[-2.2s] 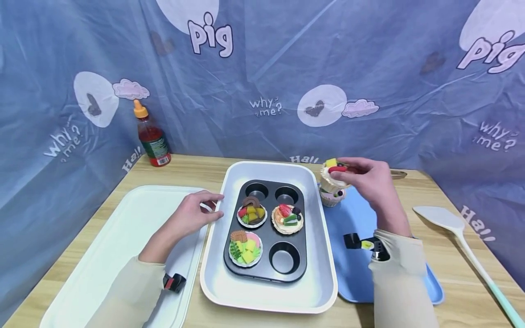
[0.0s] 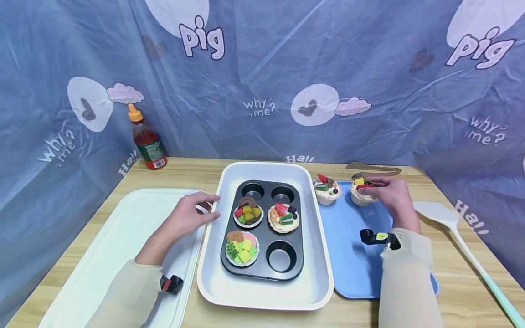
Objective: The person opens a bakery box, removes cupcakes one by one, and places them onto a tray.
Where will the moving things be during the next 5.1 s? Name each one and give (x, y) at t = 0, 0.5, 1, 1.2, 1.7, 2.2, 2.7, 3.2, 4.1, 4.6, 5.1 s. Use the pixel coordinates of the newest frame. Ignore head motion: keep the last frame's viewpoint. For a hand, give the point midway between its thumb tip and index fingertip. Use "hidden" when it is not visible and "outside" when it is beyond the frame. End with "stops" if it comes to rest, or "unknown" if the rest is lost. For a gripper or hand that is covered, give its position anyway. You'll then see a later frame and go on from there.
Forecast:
right hand: (369, 186) (369, 186) (375, 182) (378, 180) (344, 160) (276, 174) (248, 188) (245, 201) (245, 212) (246, 210) (246, 207)

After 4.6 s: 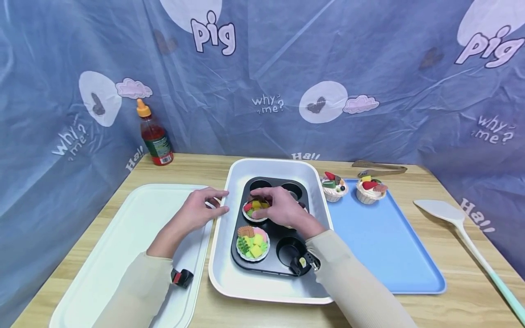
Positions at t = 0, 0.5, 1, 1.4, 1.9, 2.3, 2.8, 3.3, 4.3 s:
chocolate cupcake with mixed fruit: (256, 210) (255, 209) (256, 207) (256, 208) (261, 201) (274, 197) (297, 200) (325, 200) (353, 197)
right hand: (254, 206) (255, 203) (256, 198) (255, 198) (262, 193) (275, 190) (299, 193) (328, 195) (358, 190)

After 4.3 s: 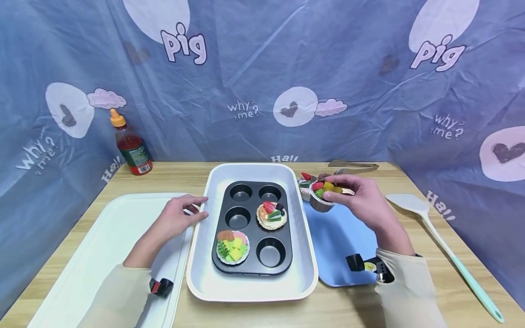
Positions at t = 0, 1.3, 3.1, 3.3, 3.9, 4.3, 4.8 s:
chocolate cupcake with mixed fruit: (324, 194) (320, 211) stops
right hand: (329, 188) (324, 207) (330, 198) (330, 193) (296, 188) (274, 195) (269, 205)

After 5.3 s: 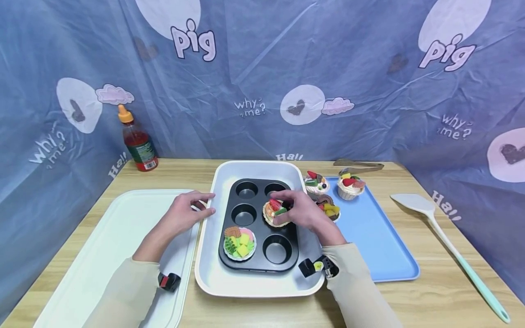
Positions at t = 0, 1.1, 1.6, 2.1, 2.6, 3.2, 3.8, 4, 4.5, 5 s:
cream cupcake with strawberry and green topping: (277, 213) (277, 212) (277, 212) (278, 211) (277, 211) (290, 201) (335, 193) (345, 192) (361, 197) (365, 205)
right hand: (277, 210) (278, 209) (278, 207) (278, 206) (278, 204) (293, 192) (338, 184) (349, 184) (364, 189) (366, 197)

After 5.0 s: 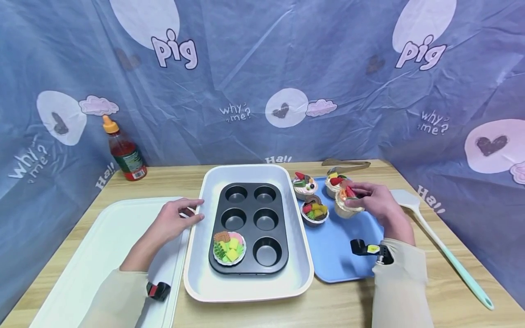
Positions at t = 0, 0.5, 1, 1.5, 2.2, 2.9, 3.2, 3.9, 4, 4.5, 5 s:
right hand: (352, 195) (351, 201) (353, 203) (354, 204) (353, 195) (309, 183) (284, 179) (235, 212) (233, 216) (226, 233) (221, 247)

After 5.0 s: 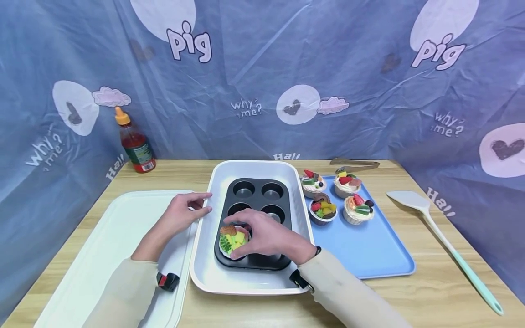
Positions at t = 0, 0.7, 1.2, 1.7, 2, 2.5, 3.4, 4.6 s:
cupcake with green, yellow and pink topping: (235, 242) (234, 242) (233, 242) (234, 239) (236, 237) (243, 229) (258, 211) (338, 227)
right hand: (230, 242) (230, 246) (230, 244) (231, 241) (234, 238) (242, 228) (258, 212) (341, 224)

